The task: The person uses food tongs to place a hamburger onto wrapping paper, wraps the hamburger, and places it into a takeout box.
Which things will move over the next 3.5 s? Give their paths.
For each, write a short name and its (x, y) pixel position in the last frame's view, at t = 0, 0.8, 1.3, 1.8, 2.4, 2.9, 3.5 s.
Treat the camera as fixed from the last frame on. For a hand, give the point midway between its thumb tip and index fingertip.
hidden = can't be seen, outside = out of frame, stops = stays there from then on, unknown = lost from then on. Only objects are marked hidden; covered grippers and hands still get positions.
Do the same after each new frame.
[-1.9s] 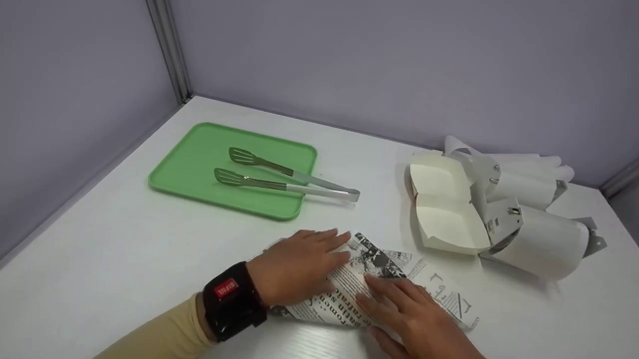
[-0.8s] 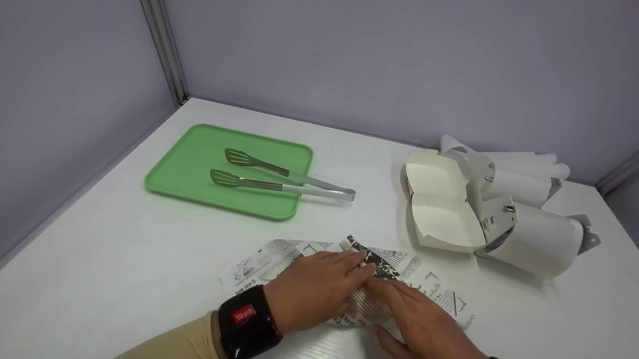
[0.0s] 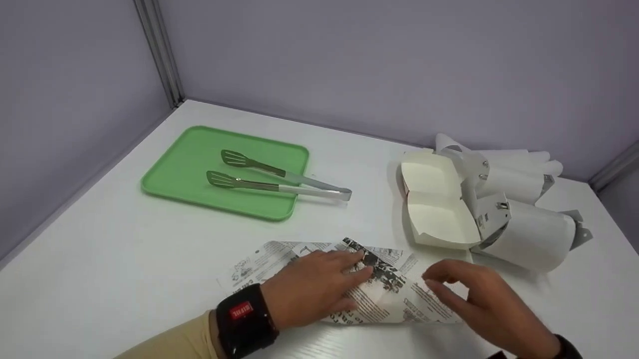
left hand: (368, 285) (368, 287) (369, 289) (371, 291) (372, 295) (373, 298) unknown
right hand: (422, 282) (446, 292) (452, 301) (455, 288) (440, 260) (428, 253) unknown

